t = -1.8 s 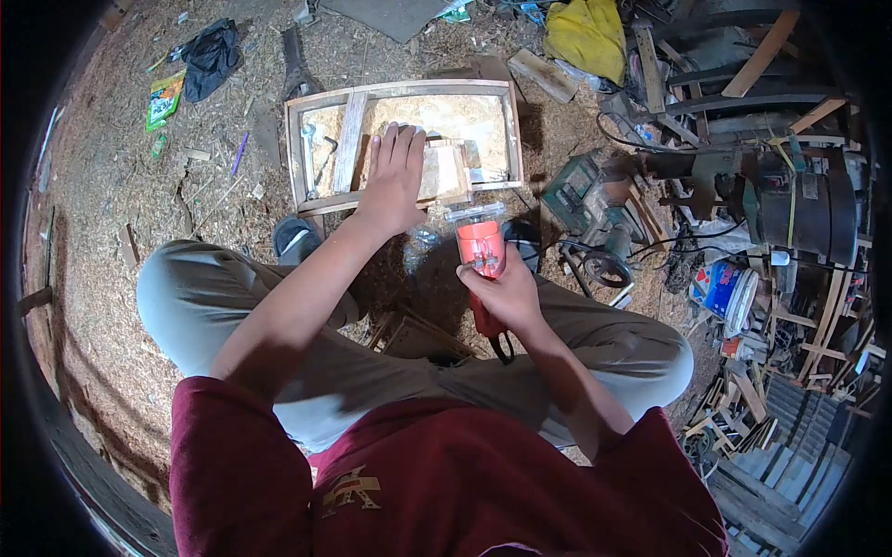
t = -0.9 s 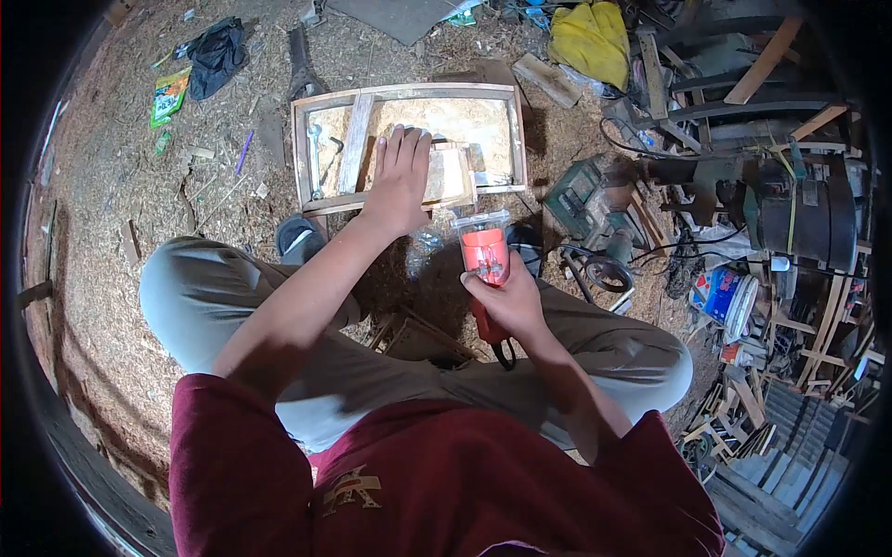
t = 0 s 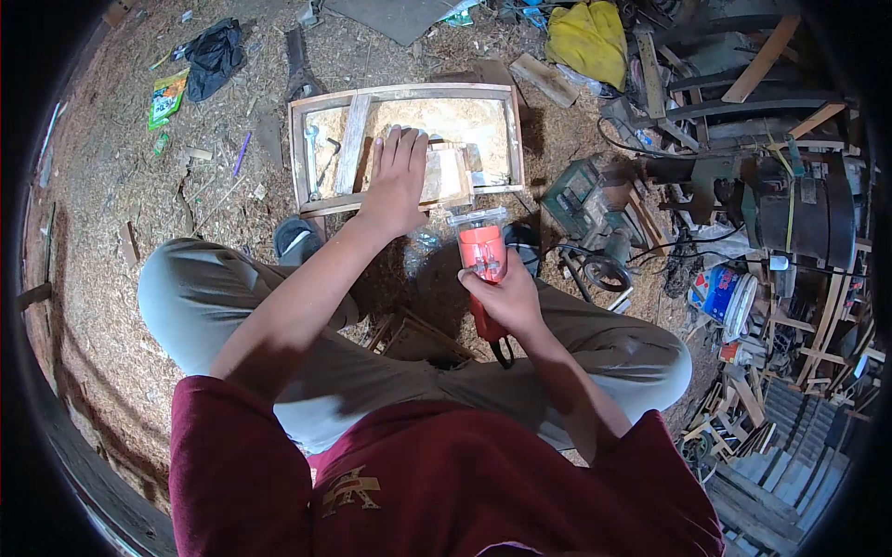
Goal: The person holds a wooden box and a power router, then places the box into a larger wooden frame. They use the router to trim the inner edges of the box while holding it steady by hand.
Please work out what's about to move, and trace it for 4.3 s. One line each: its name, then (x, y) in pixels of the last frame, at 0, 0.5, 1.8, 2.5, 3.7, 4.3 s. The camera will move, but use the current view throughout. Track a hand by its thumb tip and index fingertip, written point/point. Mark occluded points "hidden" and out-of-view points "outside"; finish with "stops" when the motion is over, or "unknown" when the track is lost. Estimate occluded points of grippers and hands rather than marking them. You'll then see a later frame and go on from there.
orange handheld trim router: (484, 266) (483, 265) (481, 264) (482, 264) (499, 265) (498, 280)
left hand: (420, 211)/(422, 136) (420, 211)/(422, 136) (421, 211)/(422, 136) (423, 213)/(422, 135) (420, 205)/(451, 153) (439, 207)/(459, 202)

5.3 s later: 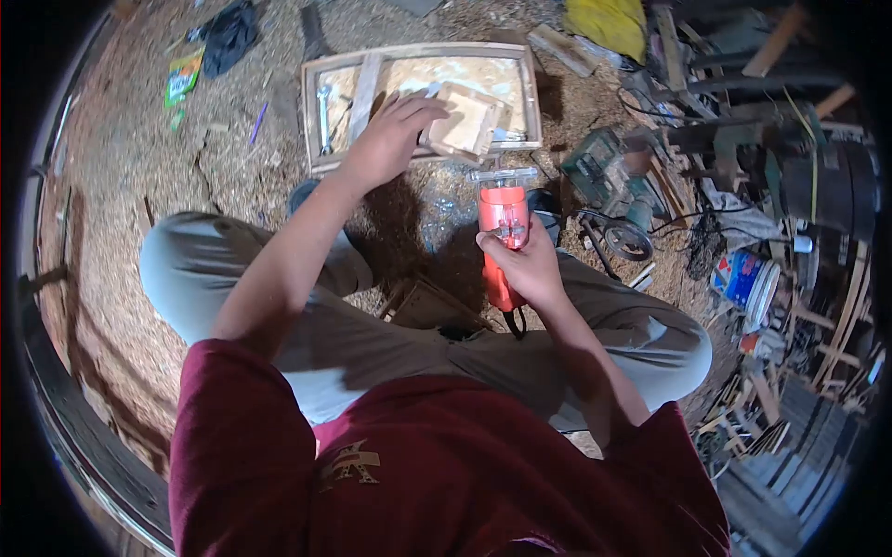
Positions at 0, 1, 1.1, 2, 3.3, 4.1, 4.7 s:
orange handheld trim router: (505, 233) (478, 239) stops
left hand: (415, 134)/(438, 122) (428, 152)/(443, 124) (429, 149)/(442, 123) (435, 145)/(443, 124) stops
right hand: (479, 237)/(498, 224) (454, 250)/(473, 234) stops

